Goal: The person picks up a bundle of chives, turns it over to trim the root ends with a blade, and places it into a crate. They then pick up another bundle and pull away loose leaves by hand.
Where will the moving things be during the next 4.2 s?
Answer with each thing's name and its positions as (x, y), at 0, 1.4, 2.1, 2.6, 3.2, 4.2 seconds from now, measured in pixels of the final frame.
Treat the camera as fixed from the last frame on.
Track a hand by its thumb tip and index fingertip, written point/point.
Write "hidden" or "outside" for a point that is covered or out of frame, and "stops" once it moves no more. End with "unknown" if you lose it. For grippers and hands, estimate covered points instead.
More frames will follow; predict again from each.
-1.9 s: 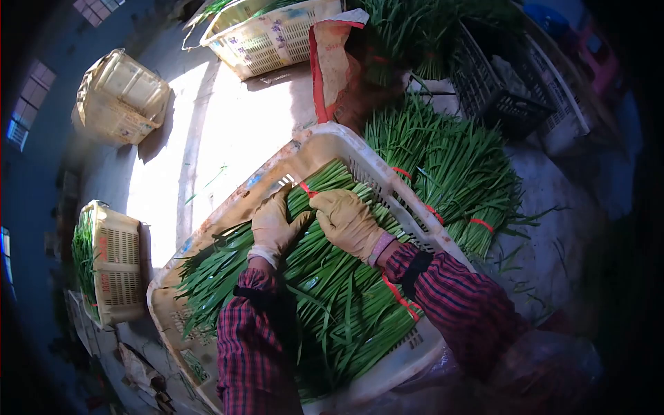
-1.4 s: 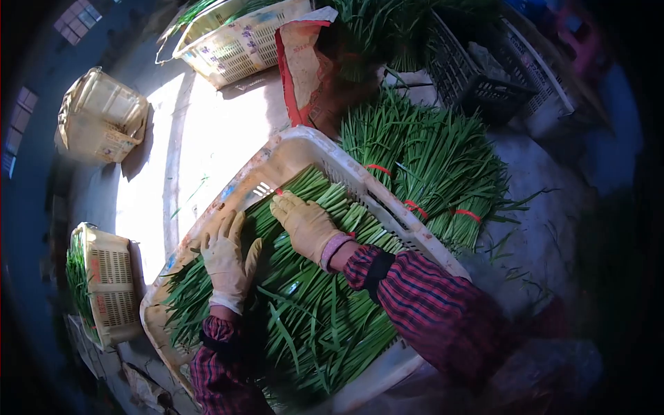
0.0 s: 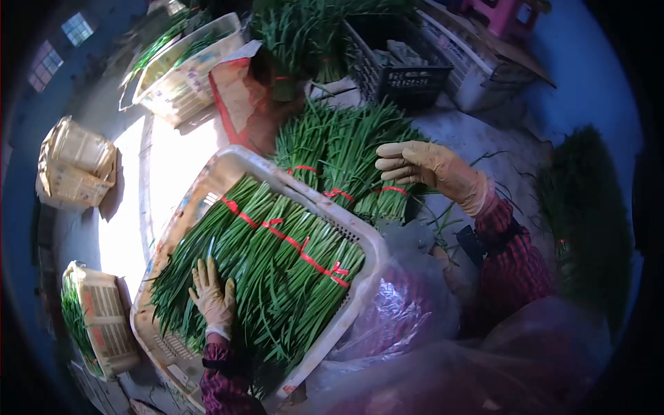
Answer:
chive bundle with red tie: (397, 178) (500, 177) (470, 316) (474, 287) (470, 302) (418, 334)
brown stained rag: hidden (436, 269) (436, 269) (429, 275) (429, 274) (577, 276)
left hand: (231, 283)/(208, 259) (280, 271)/(257, 247) (471, 340)/(496, 275) (472, 315)/(486, 251) (468, 329)/(479, 270) (462, 331)/(461, 274)
right hand: (409, 154)/(384, 157) (516, 211)/(500, 207) (511, 242)/(498, 253) (439, 276)/(440, 274) (431, 286)/(439, 275) (586, 268)/(583, 263)

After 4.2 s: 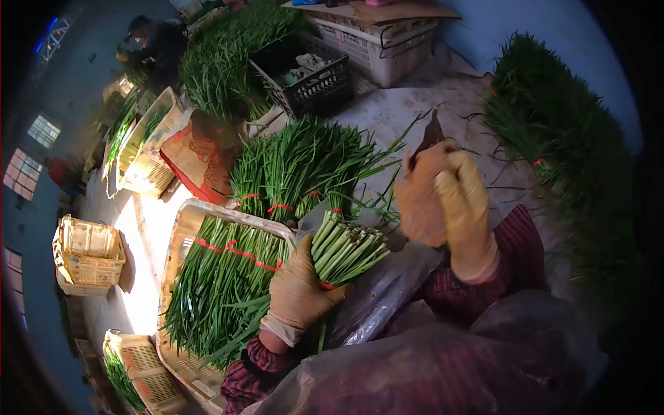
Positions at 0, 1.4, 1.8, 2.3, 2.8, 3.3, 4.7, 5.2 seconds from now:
chive bundle with red tie: (296, 290) (303, 295) (291, 295) (301, 309) (309, 310) (300, 302) (332, 214) (406, 150)
brown stained rag: (423, 194) (404, 219) (425, 207) (363, 215) (409, 228) (416, 224) hidden hidden
left hand: (347, 285)/(315, 235) (340, 301)/(305, 244) (336, 295)/(291, 254) (356, 278)/(333, 247) (366, 310)/(320, 250) (355, 298)/(309, 249) (400, 283)/(451, 265) (399, 248)/(389, 217)
right hand: (430, 180)/(426, 176) (412, 196)/(419, 199) (435, 180)/(441, 188) (336, 239)/(345, 237) (419, 210)/(422, 214) (427, 199)/(436, 204) (394, 198)/(378, 217) (424, 179)/(412, 162)

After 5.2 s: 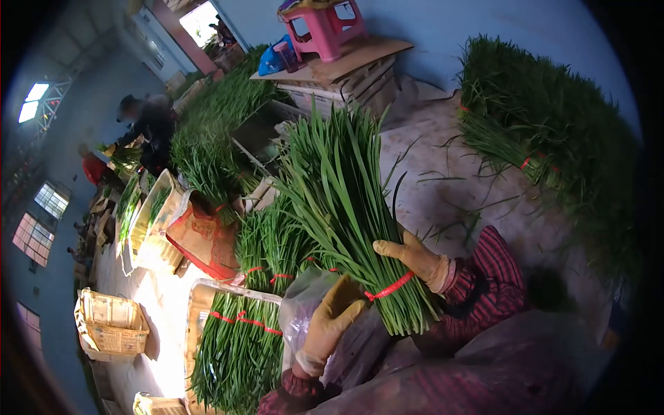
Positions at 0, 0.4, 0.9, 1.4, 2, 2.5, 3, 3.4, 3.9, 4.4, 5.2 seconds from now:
chive bundle with red tie: (355, 223) (342, 233) (346, 237) (353, 238) (355, 241) (357, 241) (359, 241) (359, 241) (359, 241) (365, 245) (363, 240)
left hand: (362, 310)/(354, 282) (357, 274)/(360, 264) (369, 276)/(360, 258) (371, 273)/(365, 259) (372, 274)/(363, 258) (373, 275)/(363, 259) (381, 276)/(367, 258) (379, 274)/(367, 258) (381, 277)/(365, 257) stops
right hand: (374, 247)/(364, 231) (376, 243)/(381, 212) (351, 231)/(349, 225) (369, 197)/(369, 197) (357, 240)/(352, 232) (354, 213)/(351, 207) (360, 216)/(354, 203) (355, 230)/(360, 223) (355, 230)/(362, 225) (351, 218)/(353, 211) (348, 206)/(342, 202)

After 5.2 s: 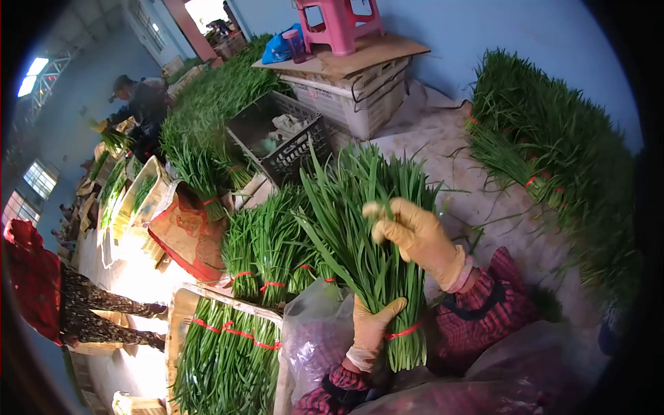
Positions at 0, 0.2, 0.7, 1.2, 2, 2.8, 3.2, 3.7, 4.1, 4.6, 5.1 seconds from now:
right hand: (379, 225)/(370, 219) (369, 209)/(356, 199) (361, 211)/(357, 203) (368, 191)/(367, 193) (366, 192)/(368, 193) (374, 215)/(368, 200) (375, 216)/(379, 210) (373, 209)/(381, 213) (375, 217)/(383, 211) (375, 233)/(371, 222) (371, 229)/(377, 220)

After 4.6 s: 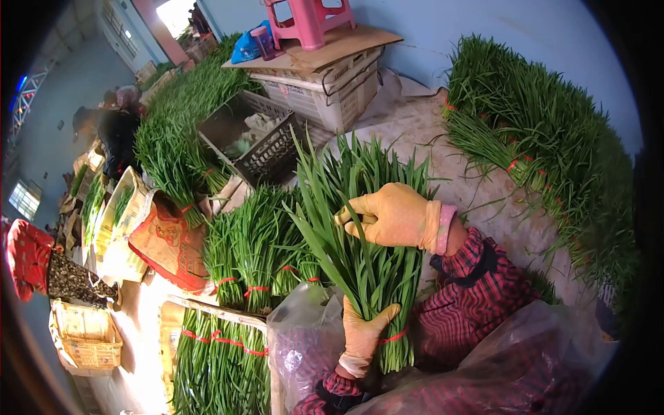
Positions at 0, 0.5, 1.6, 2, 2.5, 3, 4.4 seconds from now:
chive bundle with red tie: (370, 259) (371, 259) (360, 243) (353, 242) (362, 227) (365, 233) (362, 238)
left hand: (397, 306)/(369, 282) (397, 307)/(369, 281) (386, 312)/(360, 283) (386, 293)/(366, 265) (355, 255)/(349, 243) stops
right hand: (351, 234)/(347, 221) (347, 229)/(353, 219) (435, 126)/(421, 121) (377, 249)/(375, 214) (418, 190)/(420, 175) (359, 206)/(347, 185) (352, 223)/(346, 200)

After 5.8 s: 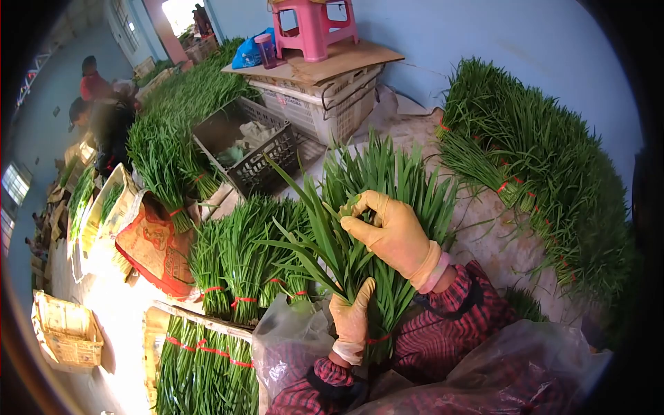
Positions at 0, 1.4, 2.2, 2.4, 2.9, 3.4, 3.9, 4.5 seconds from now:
right hand: (345, 224)/(352, 218) (341, 237)/(337, 239) (352, 223)/(347, 210) (349, 224)/(349, 217) (348, 207)/(345, 208) (317, 266)/(324, 239) (313, 253)/(318, 251) (422, 154)/(402, 160)

